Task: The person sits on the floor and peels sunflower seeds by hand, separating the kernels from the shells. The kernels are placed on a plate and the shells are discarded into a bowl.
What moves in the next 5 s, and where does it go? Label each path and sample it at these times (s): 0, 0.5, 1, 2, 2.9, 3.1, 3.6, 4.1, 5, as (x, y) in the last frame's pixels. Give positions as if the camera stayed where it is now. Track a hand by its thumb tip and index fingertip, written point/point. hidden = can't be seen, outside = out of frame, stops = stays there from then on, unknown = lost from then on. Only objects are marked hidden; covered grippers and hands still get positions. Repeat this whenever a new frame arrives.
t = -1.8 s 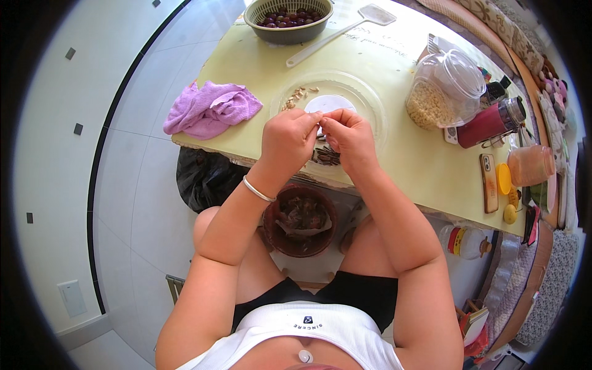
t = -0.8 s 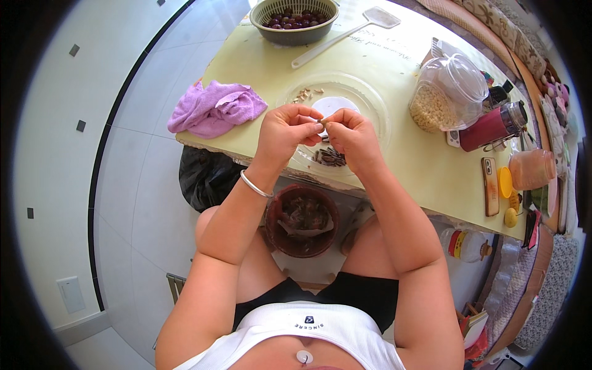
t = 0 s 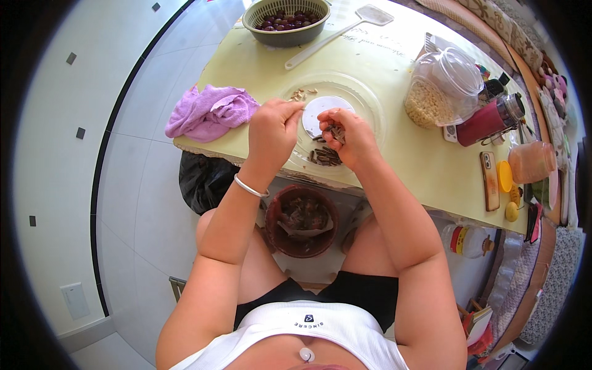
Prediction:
handful of sunflower seed shells: (337, 132) (350, 126) (336, 139) hidden hidden hidden hidden (341, 134) (348, 126)
sunflower seed: (317, 138) (324, 138) (317, 121) (321, 126) (321, 127) (319, 126) (319, 123) (314, 118) hidden
left hand: (303, 116)/(304, 107) (317, 139)/(321, 133) (314, 124)/(313, 118) (318, 130)/(319, 121) (321, 131)/(322, 121) (320, 130)/(320, 120) (313, 122)/(314, 119) (310, 117)/(312, 115) (324, 127)/(328, 118)
right hand: (333, 111)/(324, 118) (349, 101)/(340, 112) (325, 121)/(325, 122) (324, 127)/(324, 128) (325, 125)/(328, 126) (325, 124)/(329, 126) (325, 120)/(328, 123) (336, 119)/(334, 116) (350, 100)/(341, 111)

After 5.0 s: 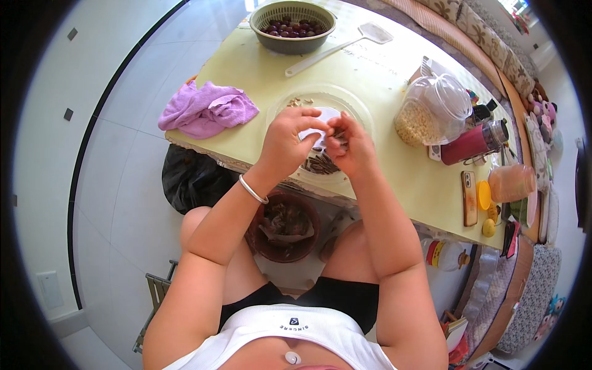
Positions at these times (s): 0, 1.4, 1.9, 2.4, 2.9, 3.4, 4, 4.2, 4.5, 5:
handful of sunflower seed shells: (340, 138) (330, 138) (331, 140) (331, 143) (332, 146) (333, 139) (363, 132) (358, 134) (346, 139) hidden
sunflower seed: hidden hidden hidden hidden hidden hidden hidden (331, 143) (315, 127) (310, 129)
left hand: (319, 136)/(324, 129) (309, 139)/(313, 132) (312, 132)/(314, 125) (312, 132)/(310, 126) (300, 122)/(302, 120) (297, 118)/(298, 113) (323, 144)/(330, 140) (320, 144)/(325, 143) (308, 129)/(316, 122) (306, 131)/(311, 123)
right hand: (345, 113)/(335, 123) (314, 132)/(315, 136) (318, 129)/(321, 133) (321, 128)/(322, 130) (324, 128)/(324, 129) (333, 124)/(328, 127) (369, 110)/(362, 116) (361, 113)/(354, 119) (341, 120)/(335, 123) (314, 128)/(314, 131)

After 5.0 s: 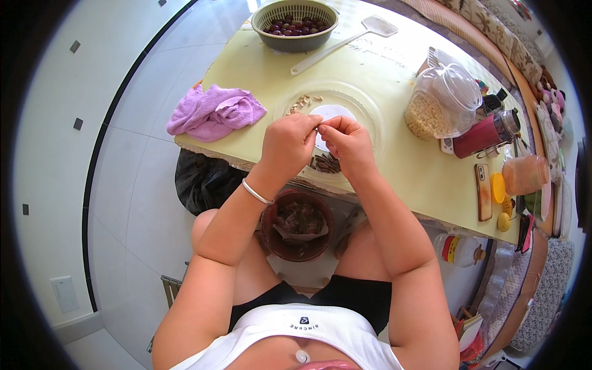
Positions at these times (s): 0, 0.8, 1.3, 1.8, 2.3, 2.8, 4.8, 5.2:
handful of sunflower seed shells: hidden hidden hidden (336, 140) (332, 148) (361, 128) hidden hidden
sunflower seed: (318, 127) (322, 130) (323, 130) (314, 119) (309, 115) hidden hidden hidden
sunflower seed: hidden hidden hidden hidden hidden (320, 153) (321, 129) (321, 132)
left hand: (313, 129)/(319, 120) (321, 134)/(323, 126) (318, 129)/(319, 124) (313, 119)/(313, 120) (309, 118)/(305, 116) (318, 155)/(321, 149) (317, 131)/(322, 124) (317, 137)/(321, 129)
right hand: (322, 126)/(323, 128) (327, 130)/(331, 131) (328, 130)/(330, 131) (335, 128)/(330, 125) (323, 133)/(322, 130) (362, 120)/(359, 113) (324, 127)/(324, 131) (320, 132)/(325, 136)

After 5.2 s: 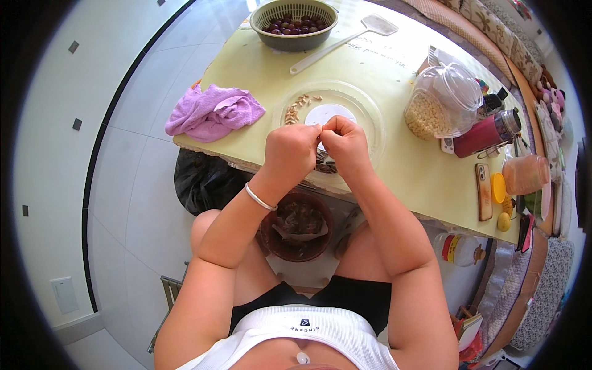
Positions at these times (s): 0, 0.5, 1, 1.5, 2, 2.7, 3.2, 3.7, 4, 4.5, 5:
handful of sunflower seed shells: hidden hidden (340, 142) (339, 142) (332, 141) (352, 134) (341, 145) hidden hidden hidden hidden
sunflower seed: (320, 132) (317, 129) (313, 130) (303, 123) hidden hidden hidden hidden hidden hidden hidden
sunflower seed: hidden hidden hidden hidden hidden (324, 157) (316, 124) (318, 133) stops
left hand: (316, 137)/(320, 129) (316, 132)/(316, 122) (312, 124)/(311, 122) (302, 114)/(300, 114) (315, 128)/(320, 124) (318, 156)/(321, 151) (313, 127)/(318, 120) (313, 134)/(317, 131) stops
right hand: (320, 132)/(324, 136) (324, 131)/(326, 131) (335, 128)/(330, 124) (330, 127)/(333, 125) (331, 121)/(323, 127) (349, 115)/(343, 118) (327, 126)/(328, 126) (321, 132)/(320, 134) stops

